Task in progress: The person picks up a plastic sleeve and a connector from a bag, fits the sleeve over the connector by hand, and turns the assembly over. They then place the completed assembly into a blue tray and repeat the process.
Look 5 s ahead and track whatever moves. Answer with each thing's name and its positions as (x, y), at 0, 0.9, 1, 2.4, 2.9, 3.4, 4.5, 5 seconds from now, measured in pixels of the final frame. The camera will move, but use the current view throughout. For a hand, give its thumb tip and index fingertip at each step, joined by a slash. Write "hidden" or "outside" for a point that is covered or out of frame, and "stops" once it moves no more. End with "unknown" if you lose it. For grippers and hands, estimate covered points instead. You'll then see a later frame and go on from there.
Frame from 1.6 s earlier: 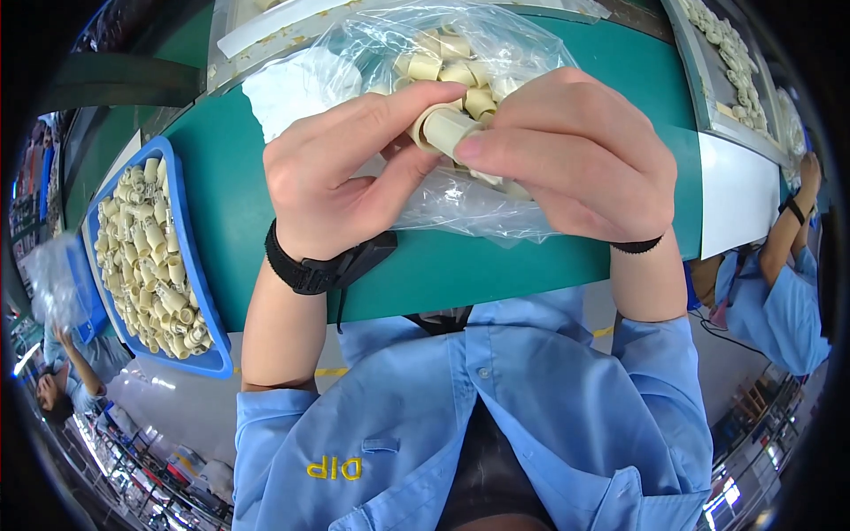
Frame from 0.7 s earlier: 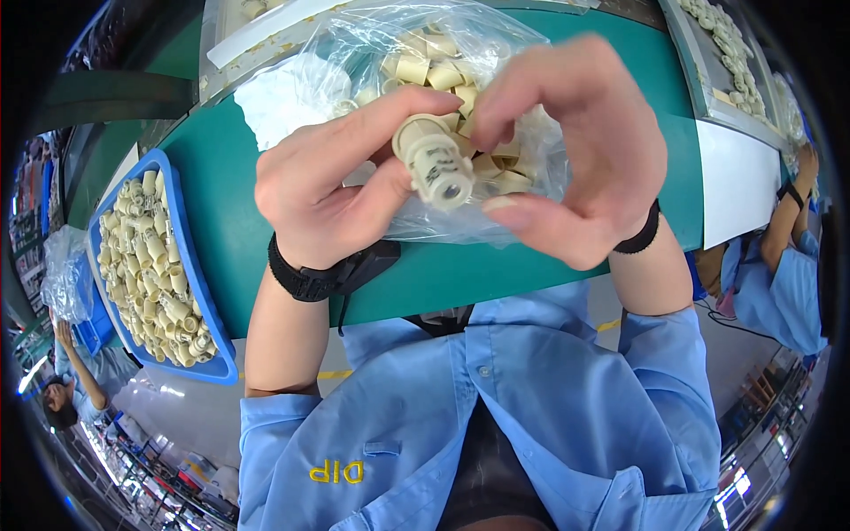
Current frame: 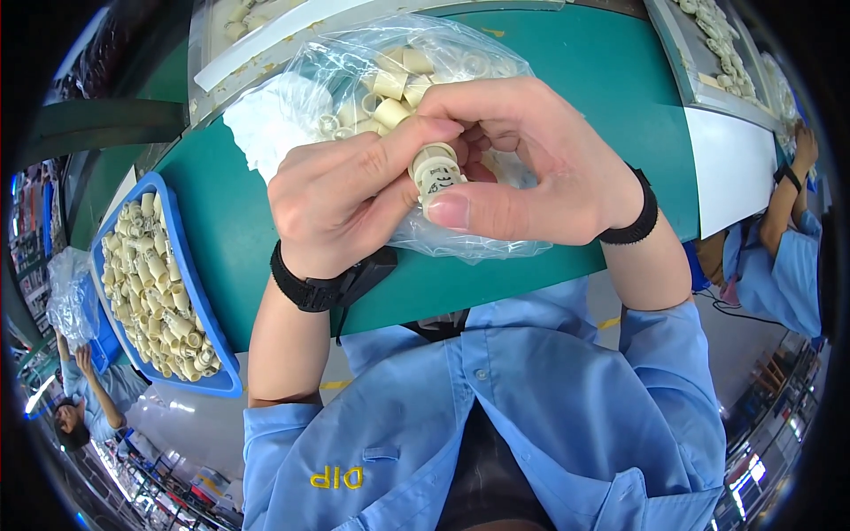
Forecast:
cream plastic sleeve: (430, 155) (376, 154) (372, 158) (355, 161) (331, 141) hidden hidden hidden
off-white slotted connector: (440, 182) (342, 173) (341, 176) (342, 191) (338, 125) (121, 276) hidden hidden
off-white slotted connector: hidden hidden hidden outside outside outside (595, 50) (503, 114)
cream plastic sleeve: hidden hidden hidden hidden hidden hidden (389, 89) (394, 114)
left hand: (406, 167)/(440, 118) (402, 172)/(370, 119) (396, 168)/(361, 115) (391, 159)/(345, 133) (368, 141)/(315, 132) (137, 275)/(126, 282) (389, 104)/(384, 74) (361, 118)/(384, 76)
right hand: (442, 221)/(436, 167) (537, 61)/(479, 38) (600, 15)/outside outside (556, 13)/outside outside (604, 68)/outside (513, 150)/(539, 73)

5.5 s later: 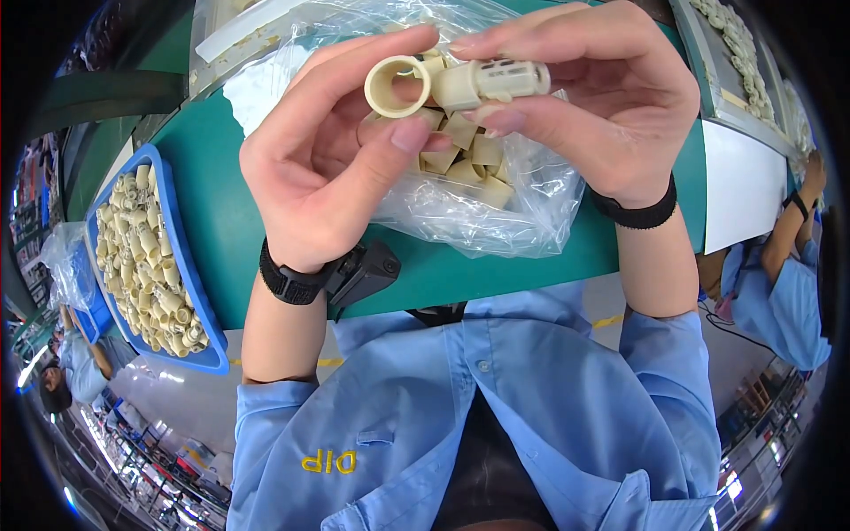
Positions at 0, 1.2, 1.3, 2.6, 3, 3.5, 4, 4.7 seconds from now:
off-white slotted connector: (489, 84) (455, 132) (458, 133) (452, 148) (452, 145) (461, 149) (509, 169) (486, 105)
cream plastic sleeve: (397, 86) (419, 111) (419, 110) (444, 121) (446, 121) (450, 126) (461, 153) (428, 127)
left hand: (409, 115)/(408, 40) (419, 135)/(437, 77) (420, 135)/(439, 75) (441, 151)/(422, 84) (447, 145)/(425, 85) (442, 147)/(429, 83) (442, 162)/(464, 103) (441, 145)/(427, 81)
right hand: (500, 113)/(523, 42) (474, 153)/(462, 119) (477, 151)/(464, 119) (459, 204)/(438, 112) (437, 191)/(443, 125) (461, 194)/(454, 129) (533, 198)/(455, 109) (461, 114)/(451, 67)

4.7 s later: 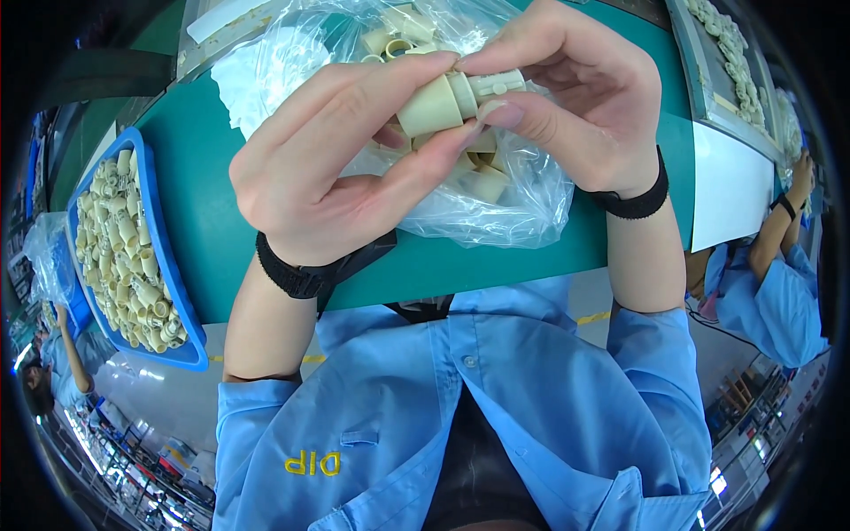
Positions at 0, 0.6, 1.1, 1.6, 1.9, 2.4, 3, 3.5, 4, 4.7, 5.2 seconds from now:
off-white slotted connector: (494, 88) (443, 100) (173, 246) hidden hidden hidden hidden hidden hidden hidden hidden
cream plastic sleeve: (433, 106) (390, 135) (152, 261) hidden hidden hidden hidden hidden hidden hidden hidden
off-white slotted connector: hidden hidden hidden hidden outside (574, 3) (554, 36) (497, 97) (478, 85) (468, 86) (453, 89)
cream plastic sleeve: hidden hidden hidden hidden hidden hidden (423, 73) (441, 113) (412, 83) (418, 76) (418, 76)
left hand: (442, 127)/(436, 60) (427, 137)/(417, 72) (185, 242)/(152, 225) (68, 267)/(78, 270) (141, 216)/(138, 208) (425, 75)/(421, 61) (409, 97)/(408, 68) (433, 136)/(440, 91) (435, 103)/(429, 51) (416, 99)/(434, 45) (402, 102)/(434, 44)
right hand: (469, 94)/(462, 46) (461, 126)/(440, 93) (730, 64)/(727, 50) (721, 49)/(723, 44) unknown

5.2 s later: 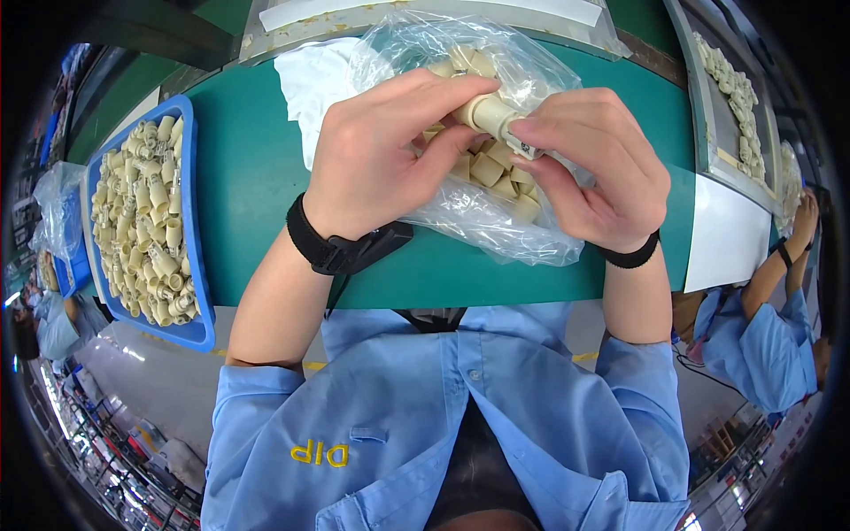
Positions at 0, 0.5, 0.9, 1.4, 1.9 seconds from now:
off-white slotted connector: (507, 126) (504, 135) (499, 152) (499, 165) (503, 164)
cream plastic sleeve: (475, 109) (486, 118) (487, 128) (493, 135) (497, 146)
left hand: (456, 129)/(496, 85) (454, 132)/(504, 88) (465, 141)/(518, 98) (456, 139)/(516, 98) (466, 152)/(528, 115)
right hand: (525, 151)/(527, 127) (513, 159)/(505, 136) (516, 198)/(544, 136) (507, 217)/(509, 123) (501, 204)/(494, 135)

